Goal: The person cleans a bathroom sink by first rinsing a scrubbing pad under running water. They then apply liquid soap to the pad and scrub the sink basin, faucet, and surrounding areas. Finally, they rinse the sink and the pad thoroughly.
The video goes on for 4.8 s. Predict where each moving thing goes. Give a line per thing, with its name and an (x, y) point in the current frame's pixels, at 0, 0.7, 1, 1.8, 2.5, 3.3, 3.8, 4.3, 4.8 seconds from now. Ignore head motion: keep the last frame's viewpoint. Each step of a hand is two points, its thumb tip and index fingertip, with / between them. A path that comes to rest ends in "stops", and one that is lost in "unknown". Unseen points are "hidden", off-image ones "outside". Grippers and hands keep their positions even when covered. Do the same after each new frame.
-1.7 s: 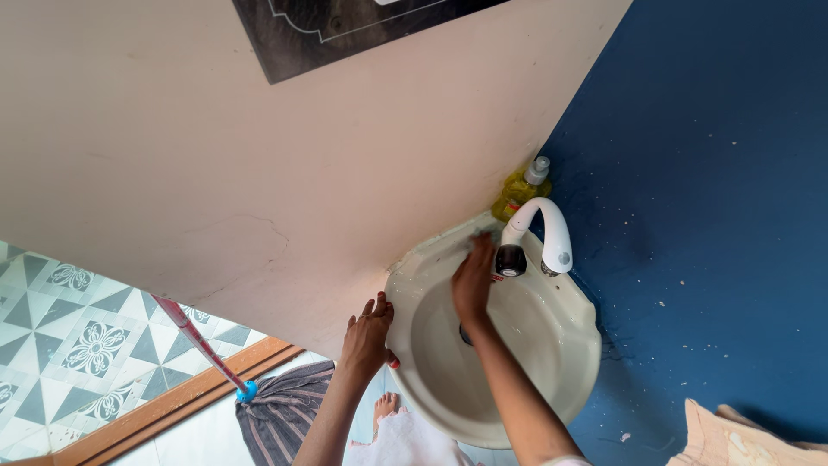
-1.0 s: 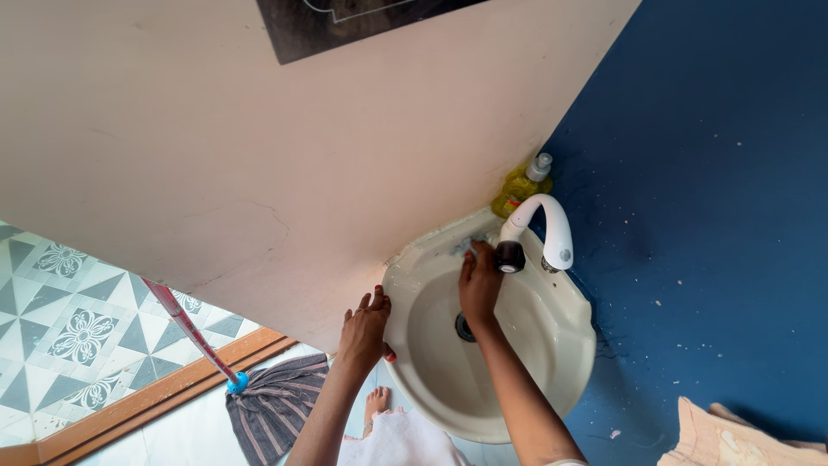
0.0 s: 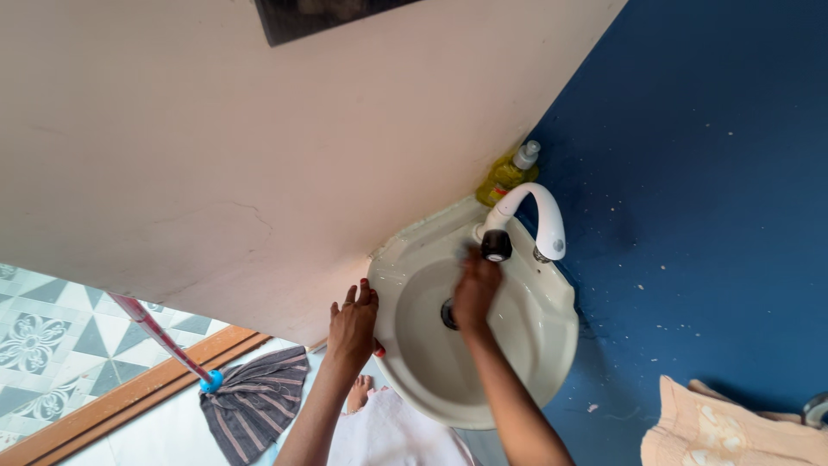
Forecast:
small grey-blue scrubbing pad: (466, 254) (465, 257) (456, 250) hidden hidden (478, 218) hidden hidden hidden
white curved faucet spout: (545, 205) (545, 205) (551, 211) (497, 177) stops
left hand: (374, 354)/(373, 291) (393, 350)/(380, 284) (576, 260)/(573, 242) (429, 307)/(429, 272) (386, 349)/(364, 312) (380, 349)/(363, 314) (382, 345)/(366, 310) (384, 344)/(365, 313) (360, 345)/(345, 311)
right hand: (467, 264)/(465, 245) (481, 278)/(472, 255) (462, 264)/(465, 252) (477, 266)/(505, 243) (495, 279)/(503, 247) (487, 272)/(498, 216) (502, 275)/(498, 236) (497, 281)/(501, 238) (481, 251)/(494, 211)

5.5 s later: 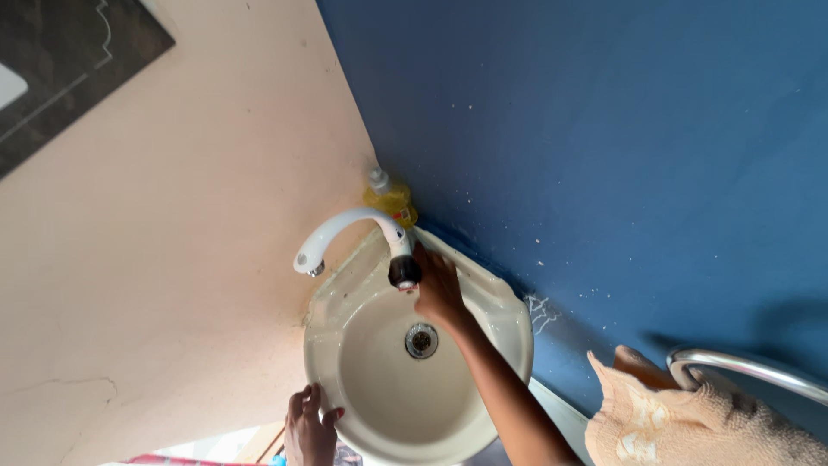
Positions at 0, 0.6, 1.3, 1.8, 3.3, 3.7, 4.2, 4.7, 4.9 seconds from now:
small grey-blue scrubbing pad: hidden hidden (392, 282) (371, 279) (334, 291) (411, 283) (420, 264) (395, 231) (406, 229)
white curved faucet spout: (335, 224) (335, 224) (335, 224) (335, 224) (335, 224) (335, 224) (327, 236) (320, 240) (326, 243)
left hand: (340, 413)/(314, 384) (339, 414)/(315, 387) (332, 404)/(310, 378) (353, 422)/(325, 388) (340, 430)/(310, 393) (338, 423)/(312, 393) (299, 287)/(268, 264) (290, 296)/(276, 278) (304, 305)/(283, 278)
right hand: (424, 295)/(414, 243) (404, 288)/(403, 239) (395, 302)/(400, 286) (361, 293)/(379, 250) (333, 306)/(341, 275) (419, 298)/(413, 276) (425, 278)/(418, 262) (413, 252)/(395, 237) (419, 256)/(403, 240)

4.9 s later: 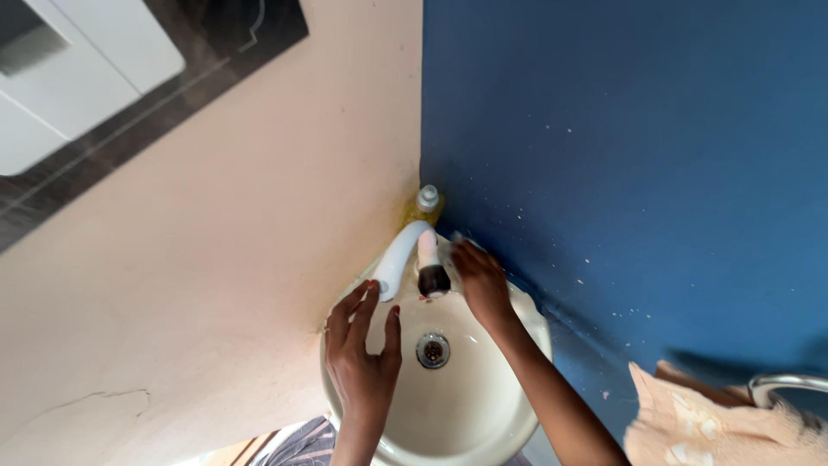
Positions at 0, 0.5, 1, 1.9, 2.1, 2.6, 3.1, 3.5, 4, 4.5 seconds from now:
small grey-blue scrubbing pad: (457, 242) (474, 255) (476, 255) (452, 242) (462, 250) (446, 233) (475, 260) (499, 282) (497, 281) (470, 253)
left hand: (391, 311)/(375, 282) (346, 421)/(325, 405) (359, 413)/(335, 399) (360, 410)/(332, 374) (359, 405)/(340, 371) (354, 399)/(342, 373) (358, 398)/(345, 370) stops
right hand: (468, 270)/(453, 253) (475, 276)/(467, 264) (473, 270)/(469, 261) (456, 268)/(448, 256) (464, 272)/(455, 260) (443, 258)/(436, 245) (444, 255)/(439, 239) (501, 294)/(498, 287) (499, 294)/(496, 286) (469, 274)/(460, 260)

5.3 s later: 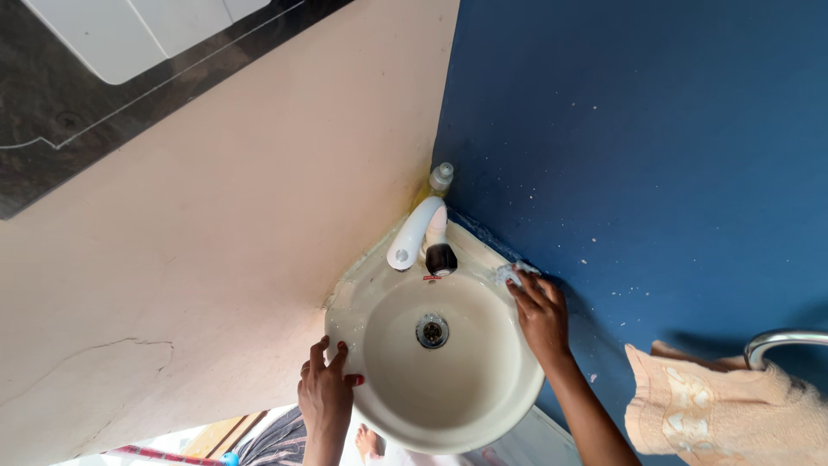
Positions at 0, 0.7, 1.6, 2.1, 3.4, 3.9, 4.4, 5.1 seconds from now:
small grey-blue scrubbing pad: (512, 274) (497, 270) (453, 265) hidden (431, 278) (423, 276) (414, 273) (439, 265)
right hand: (509, 289)/(502, 276) (512, 301)/(491, 275) (475, 284)/(456, 262) (454, 275)/(455, 255) (447, 289)/(431, 270) (409, 289)/(403, 264) (424, 306)/(411, 274) (447, 304)/(435, 269)

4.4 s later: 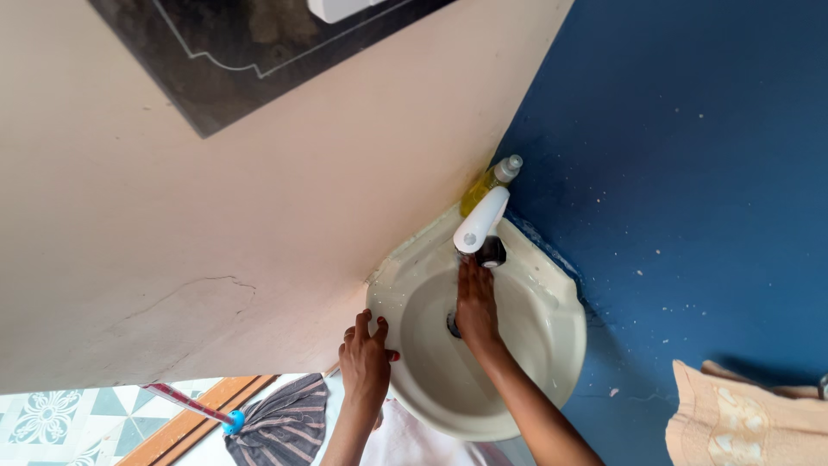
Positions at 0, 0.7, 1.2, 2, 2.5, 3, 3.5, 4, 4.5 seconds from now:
small grey-blue scrubbing pad: (463, 259) (488, 255) (506, 252) (517, 260) (514, 259) (437, 259) (445, 251) (440, 255) (415, 271)
right hand: (469, 293)/(461, 259) (491, 294)/(486, 258) (501, 283)/(489, 258) (518, 292)/(507, 264) (504, 285)/(495, 266) (419, 285)/(438, 253) (421, 291)/(426, 265) (437, 279)/(430, 258) (423, 293)/(415, 274)

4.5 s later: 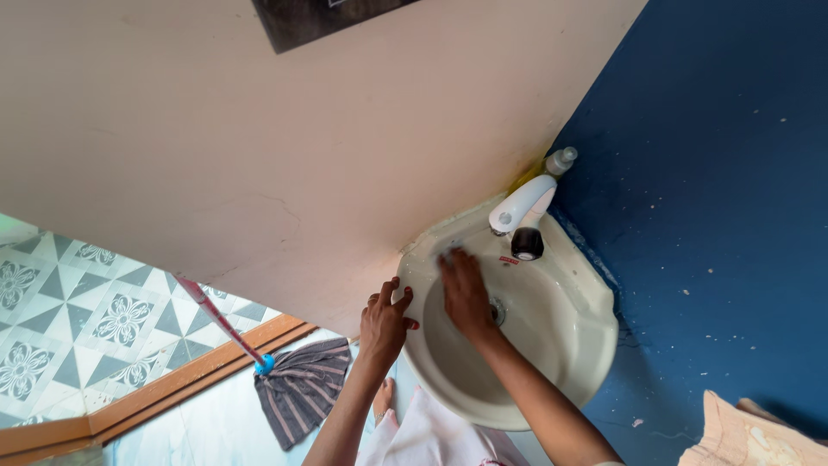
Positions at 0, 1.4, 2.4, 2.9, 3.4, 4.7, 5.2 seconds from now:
small grey-blue scrubbing pad: (449, 252) (420, 263) (418, 260) (411, 252) (411, 266) (418, 248) (404, 257)
left hand: (412, 326)/(412, 292) (409, 329)/(400, 296) (405, 335)/(387, 281) (402, 345)/(384, 284) (411, 343)/(391, 285) stops
right hand: (453, 275)/(449, 255) (416, 299)/(418, 274) (401, 305)/(403, 275) (398, 310)/(406, 263) (404, 296)/(407, 258) (425, 271)/(410, 257) (423, 274)/(412, 263)

